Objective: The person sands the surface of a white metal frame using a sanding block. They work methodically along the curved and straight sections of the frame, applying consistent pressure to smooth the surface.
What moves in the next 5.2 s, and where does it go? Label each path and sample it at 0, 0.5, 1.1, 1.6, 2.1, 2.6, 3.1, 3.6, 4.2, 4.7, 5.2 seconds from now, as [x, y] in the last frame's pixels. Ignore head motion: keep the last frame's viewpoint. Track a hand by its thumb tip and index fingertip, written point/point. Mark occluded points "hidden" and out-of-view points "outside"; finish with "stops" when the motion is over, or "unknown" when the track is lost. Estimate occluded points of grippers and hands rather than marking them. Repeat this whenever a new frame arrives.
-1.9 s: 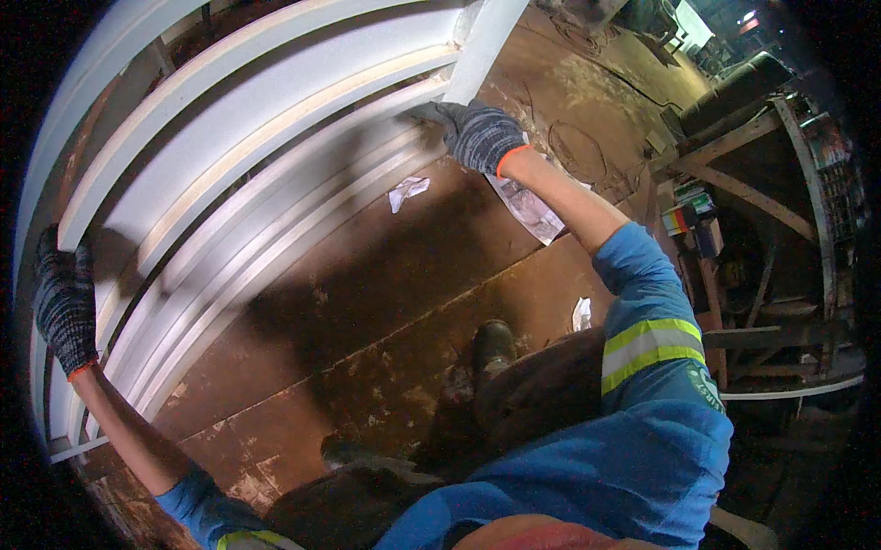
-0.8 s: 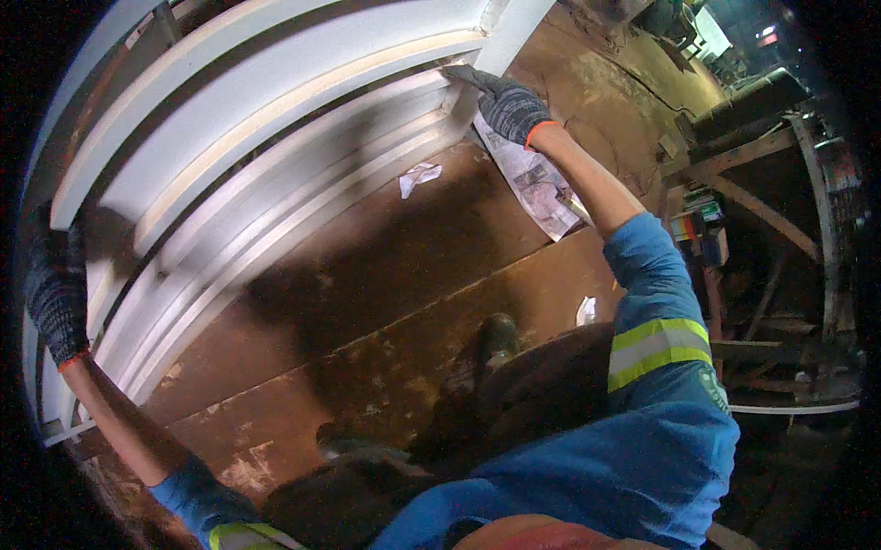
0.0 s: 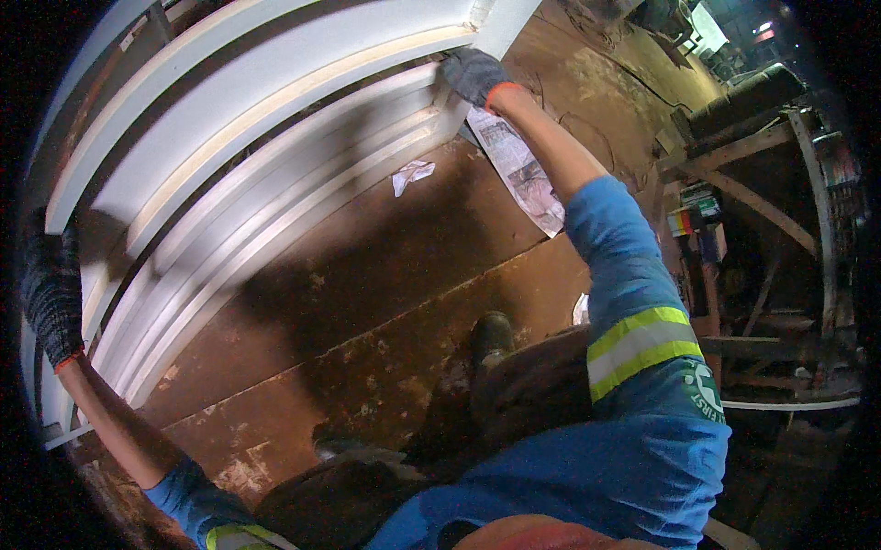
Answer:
dark gray sanding block: [440, 58] [427, 65] [436, 67] [435, 62] [427, 69] [434, 70] [434, 64] [433, 68] [429, 66] [438, 63] [446, 60]
right hand: [448, 71]/[438, 57] [440, 85]/[430, 62] [455, 88]/[439, 67] [444, 78]/[433, 57] [439, 95]/[425, 71] [446, 97]/[437, 64] [449, 84]/[440, 59] [444, 89]/[428, 68] [446, 94]/[443, 61] [442, 83]/[432, 61] [448, 88]/[433, 58]

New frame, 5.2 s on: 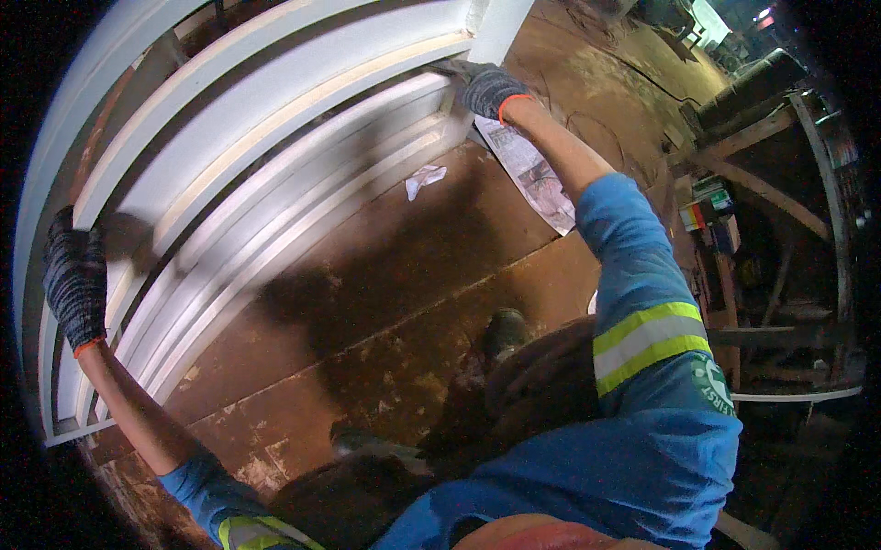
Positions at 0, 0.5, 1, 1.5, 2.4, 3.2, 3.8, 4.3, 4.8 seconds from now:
dark gray sanding block: [446, 67] [428, 78] [414, 90] [369, 131] [421, 86] [387, 122] [363, 130] [354, 137] [354, 132]
right hand: [449, 93]/[433, 66] [440, 107]/[421, 74] [438, 116]/[409, 89] [400, 122]/[382, 103] [444, 93]/[422, 79] [410, 118]/[388, 105] [389, 121]/[383, 117] [389, 125]/[377, 112] [371, 126]/[357, 119]

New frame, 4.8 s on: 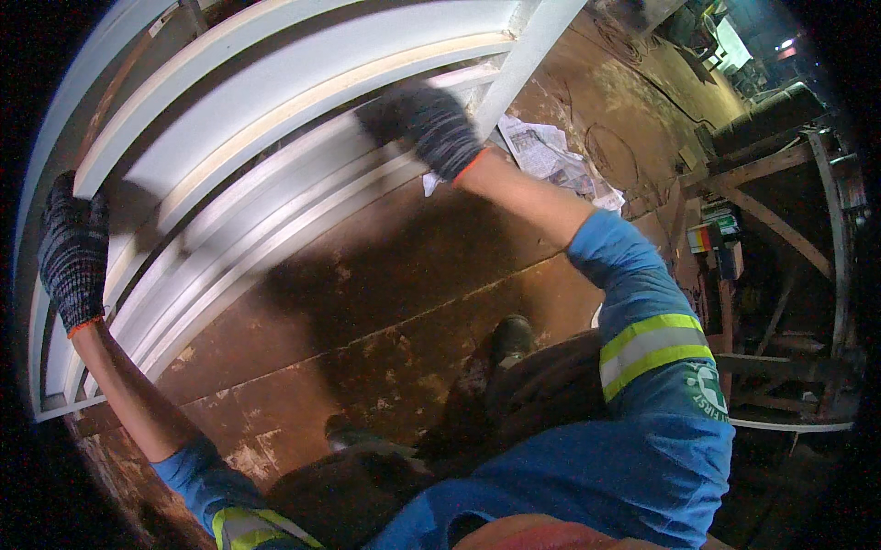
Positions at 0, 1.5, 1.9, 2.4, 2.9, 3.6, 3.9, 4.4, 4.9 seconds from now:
dark gray sanding block: [377, 121] [314, 147] [363, 112] [411, 100] [419, 160] [429, 226] [433, 249] stops
left hand: [83, 198]/[67, 171] [94, 194]/[71, 176] [94, 190]/[71, 165] [97, 192]/[79, 169] [241, 241]/[210, 200] [400, 141]/[407, 103] [312, 198]/[300, 143] [491, 104]/[482, 76] [464, 100]/[450, 78]
right hand: [395, 116]/[382, 109] [335, 142]/[326, 142] [389, 110]/[359, 112] [434, 107]/[411, 102] [447, 228]/[443, 224] [432, 238]/[428, 237] [449, 232]/[445, 233] [410, 226]/[399, 217] [445, 233]/[441, 234]

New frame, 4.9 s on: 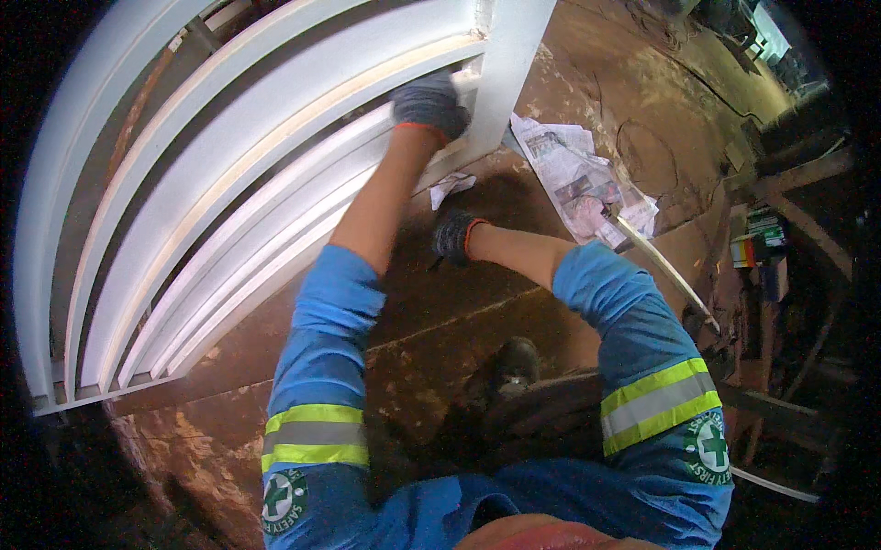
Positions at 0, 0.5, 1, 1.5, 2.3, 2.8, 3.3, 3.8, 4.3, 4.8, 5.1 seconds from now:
dark gray sanding block: [436, 263] [436, 265] hidden hidden hidden hidden hidden [374, 317] [300, 312] [234, 311] [203, 313]
left hand: [460, 108]/[445, 84] [481, 123]/[473, 106] [527, 178]/[522, 161] [395, 130]/[387, 95] [153, 394]/[149, 394] [145, 370]/[128, 348] [149, 384]/[140, 377] [130, 379]/[115, 369] [161, 359]/[147, 347] [243, 334]/[220, 291] [194, 336]/[172, 306]
right hand: [452, 250]/[450, 249] [441, 264]/[433, 251] [418, 259]/[405, 242] [405, 283]/[394, 266] [389, 275]/[392, 271] [361, 288]/[366, 279] [381, 284]/[380, 278] [378, 309]/[375, 308] [309, 303]/[305, 297] [248, 315]/[246, 306] [217, 309]/[205, 291]

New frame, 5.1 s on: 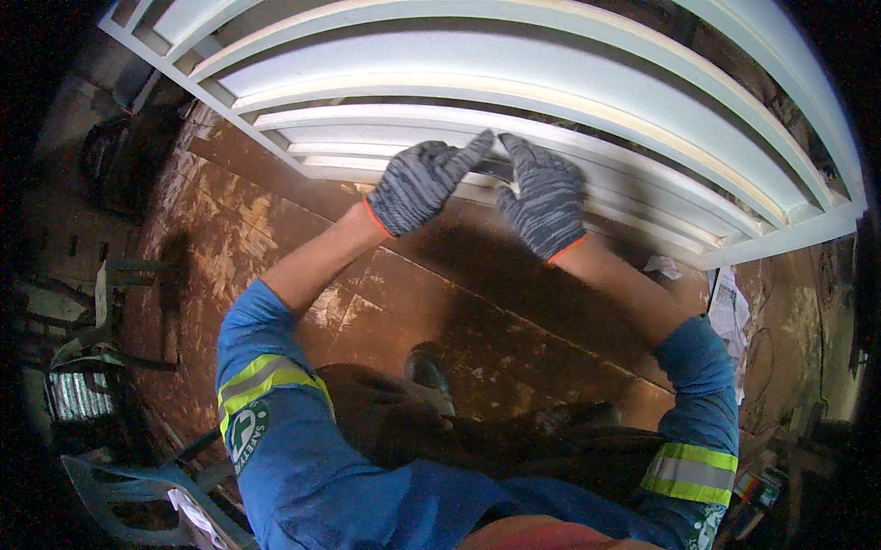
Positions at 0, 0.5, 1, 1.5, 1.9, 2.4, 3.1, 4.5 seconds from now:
dark gray sanding block: [493, 168] [482, 177] [355, 120] [366, 119] [379, 130] [363, 126] [401, 121] [326, 137]
left hand: [450, 171]/[488, 133] [458, 180]/[481, 154] [335, 130]/[351, 106] [350, 128]/[364, 109] [355, 137]/[371, 116] [347, 133]/[357, 113] [377, 136]/[391, 106] [304, 144]/[319, 129]
right hand: [507, 179]/[508, 155] [499, 178]/[498, 162] [582, 168]/[581, 128] [565, 157]/[572, 123] [564, 160]/[570, 127] [562, 156]/[568, 123] [565, 156]/[572, 127] [567, 158]/[576, 128]

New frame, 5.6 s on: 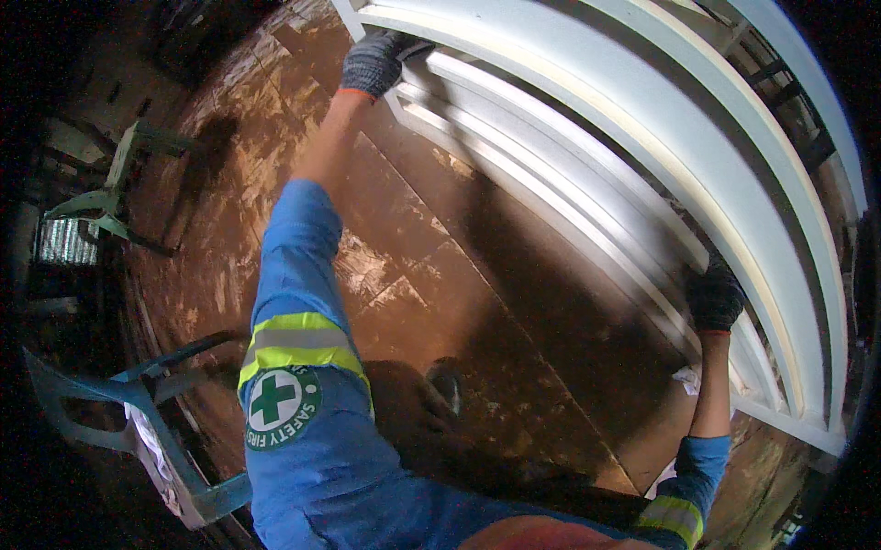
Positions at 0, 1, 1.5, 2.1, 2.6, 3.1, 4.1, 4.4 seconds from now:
dark gray sanding block: [414, 48] [377, 24] [663, 191] [680, 202] [650, 183] [626, 157] [604, 115] [558, 86]
left hand: [397, 57]/[414, 37] [342, 33]/[378, 11] [646, 177]/[658, 163] [652, 182]/[660, 168] [620, 149]/[623, 139] [588, 132]/[602, 130] [599, 117]/[599, 105] [572, 99]/[571, 87]
right hand: [685, 265]/[705, 237] [675, 259]/[695, 233] [682, 262]/[701, 239] [682, 261]/[700, 240] [679, 261]/[698, 237] [681, 257]/[699, 235] [677, 257]/[697, 227] [672, 255]/[691, 224]

